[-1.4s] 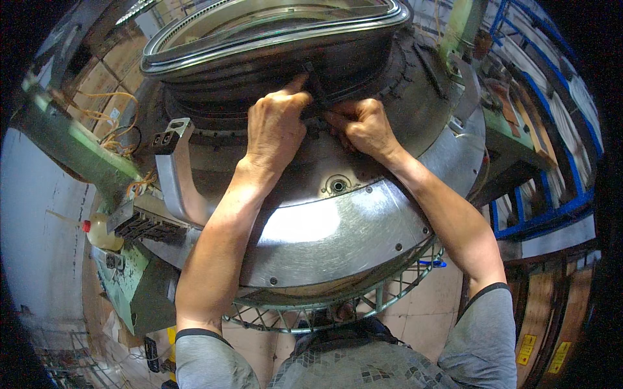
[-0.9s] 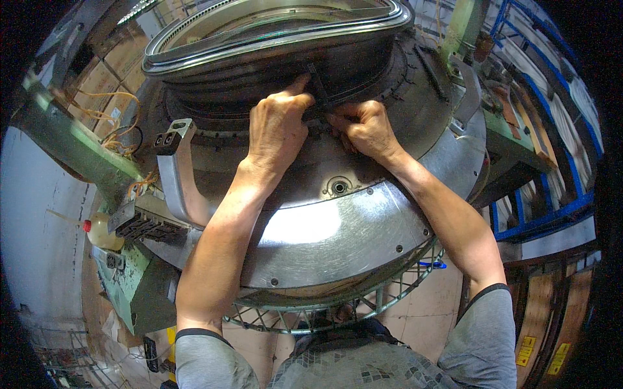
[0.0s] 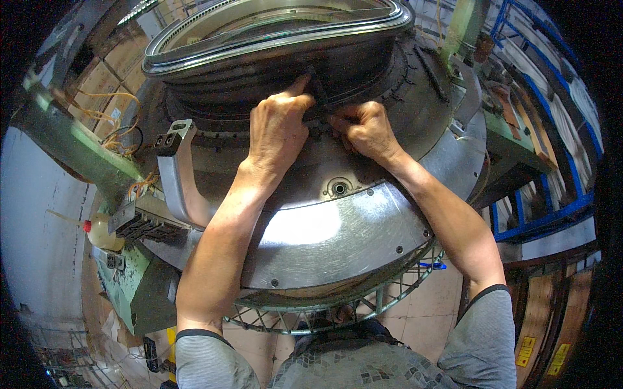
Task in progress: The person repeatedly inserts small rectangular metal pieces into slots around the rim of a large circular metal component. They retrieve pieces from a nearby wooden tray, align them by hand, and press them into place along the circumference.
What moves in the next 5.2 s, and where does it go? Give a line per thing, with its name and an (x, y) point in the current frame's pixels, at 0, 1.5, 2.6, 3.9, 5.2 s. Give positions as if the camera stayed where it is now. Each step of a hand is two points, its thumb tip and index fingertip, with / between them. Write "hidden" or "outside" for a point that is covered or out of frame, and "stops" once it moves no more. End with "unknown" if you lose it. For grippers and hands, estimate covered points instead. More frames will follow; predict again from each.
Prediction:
left hand: (293, 117)/(306, 106) (293, 119)/(308, 107) (293, 118)/(309, 107) (289, 117)/(299, 114) (283, 101)/(304, 60)
right hand: (336, 123)/(332, 120) (339, 123)/(333, 121) (336, 121)/(336, 121) (335, 127)/(335, 126) (316, 85)/(330, 82)

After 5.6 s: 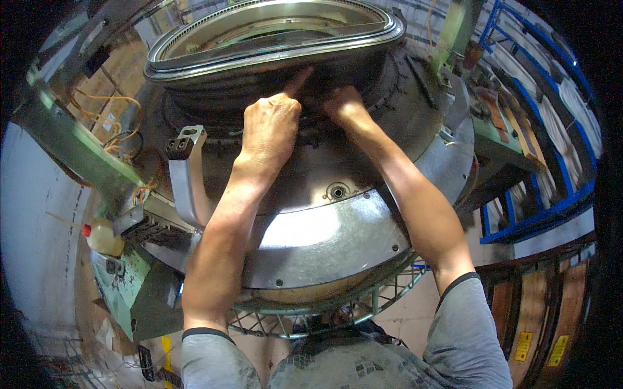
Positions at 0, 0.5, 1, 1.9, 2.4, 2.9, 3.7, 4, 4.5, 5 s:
bunch of thin metal needles: hidden hidden (299, 95) (324, 98) stops
left hand: (283, 111)/(293, 97) (286, 112)/(290, 113) (307, 101)/(303, 93) (299, 100)/(302, 92) (296, 120)/(310, 111) (300, 126)/(313, 117) stops
right hand: (308, 95)/(317, 102) (314, 89)/(302, 87) (317, 127)/(316, 123) (336, 125)/(338, 133) (337, 127)/(335, 129) stops

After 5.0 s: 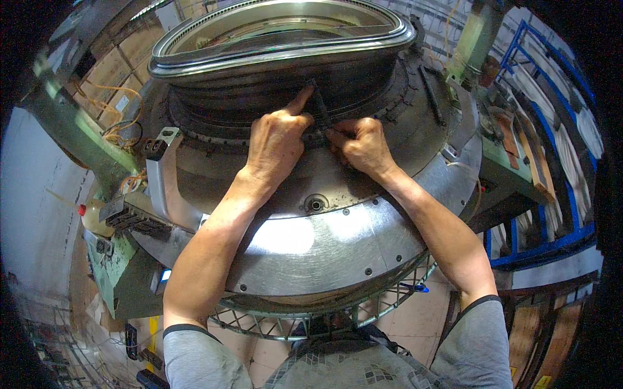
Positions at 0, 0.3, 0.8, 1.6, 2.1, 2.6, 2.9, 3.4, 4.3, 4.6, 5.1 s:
left hand: (291, 129)/(306, 123) (289, 131)/(302, 126) (290, 130)/(303, 125) (290, 131)/(304, 127) (291, 132)/(302, 128) (291, 132)/(301, 129) (292, 132)/(304, 127) (289, 128)/(293, 126) (287, 106)/(289, 108) (279, 108)/(301, 82) (277, 110)/(304, 76)
right hand: (330, 131)/(330, 134) (330, 132)/(329, 133) (331, 131)/(330, 133) (331, 133)/(330, 132) (331, 132)/(330, 132) (331, 131)/(331, 133) (330, 130)/(332, 133) (331, 143)/(332, 141) (316, 96)/(315, 93) (321, 99)/(335, 101) (310, 87)/(302, 85)

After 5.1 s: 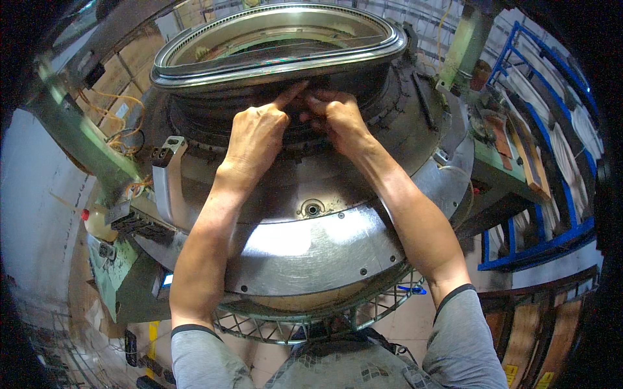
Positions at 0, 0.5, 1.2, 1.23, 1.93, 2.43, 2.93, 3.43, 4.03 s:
bunch of thin metal needles: hidden (301, 107) (324, 111) stops
left hand: (274, 120)/(300, 87) (310, 116)/(308, 107) (312, 141)/(320, 121) (312, 142)/(320, 122) (312, 145)/(321, 122) (315, 144)/(321, 124) stops
right hand: (306, 97)/(298, 96) (316, 142)/(314, 141) (335, 139)/(337, 146) (335, 139)/(337, 146) (336, 139)/(337, 145) (335, 137)/(337, 146) (334, 137)/(336, 145) stops

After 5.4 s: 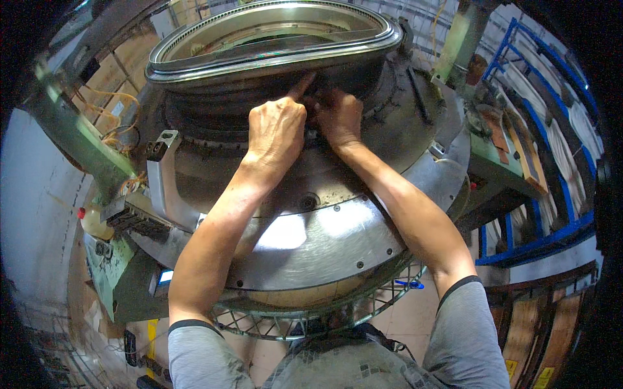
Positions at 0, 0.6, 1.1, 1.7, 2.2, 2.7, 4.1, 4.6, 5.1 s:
left hand: (291, 117)/(301, 85) (283, 121)/(306, 73) (273, 130)/(293, 87) (276, 136)/(290, 105) (274, 137)/(259, 136) (397, 131)/(380, 116) (520, 155)/(519, 141) (526, 139)/(522, 133) (534, 138)/(526, 132)
right hand: (309, 100)/(314, 97) (315, 92)/(308, 90) (314, 100)/(303, 92) (314, 111)/(328, 111) (371, 192)/(375, 184) (496, 249)/(495, 246) (514, 134)/(512, 128) (515, 126)/(514, 121) (534, 152)/(533, 141)

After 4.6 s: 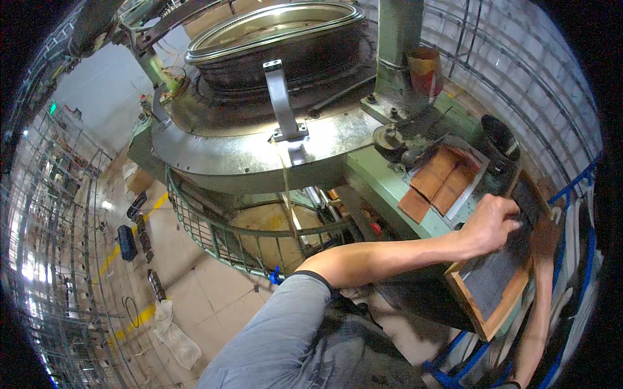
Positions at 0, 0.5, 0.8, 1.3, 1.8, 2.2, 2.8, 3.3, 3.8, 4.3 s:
bunch of thin metal needles: hidden (493, 203) (343, 214) (224, 236) (210, 228) (207, 212) (184, 220) (181, 228) (178, 229) (185, 230)
left hand: (514, 227)/(512, 214) (506, 217)/(498, 200) (348, 226)/(353, 191) (224, 241)/(233, 230) (206, 240)/(213, 228) (201, 213)/(213, 205) (183, 225)/(189, 219) (176, 233)/(185, 228) (173, 236)/(183, 229) (184, 233)/(189, 226)
right hand: (540, 226)/(542, 218) (506, 252)/(512, 228) (388, 254)/(398, 231) (224, 217)/(234, 206) (209, 208)/(218, 202) (209, 203)/(213, 201) (184, 208)/(189, 211) (181, 214)/(185, 220) (180, 218)/(183, 225) (185, 219)/(188, 222)

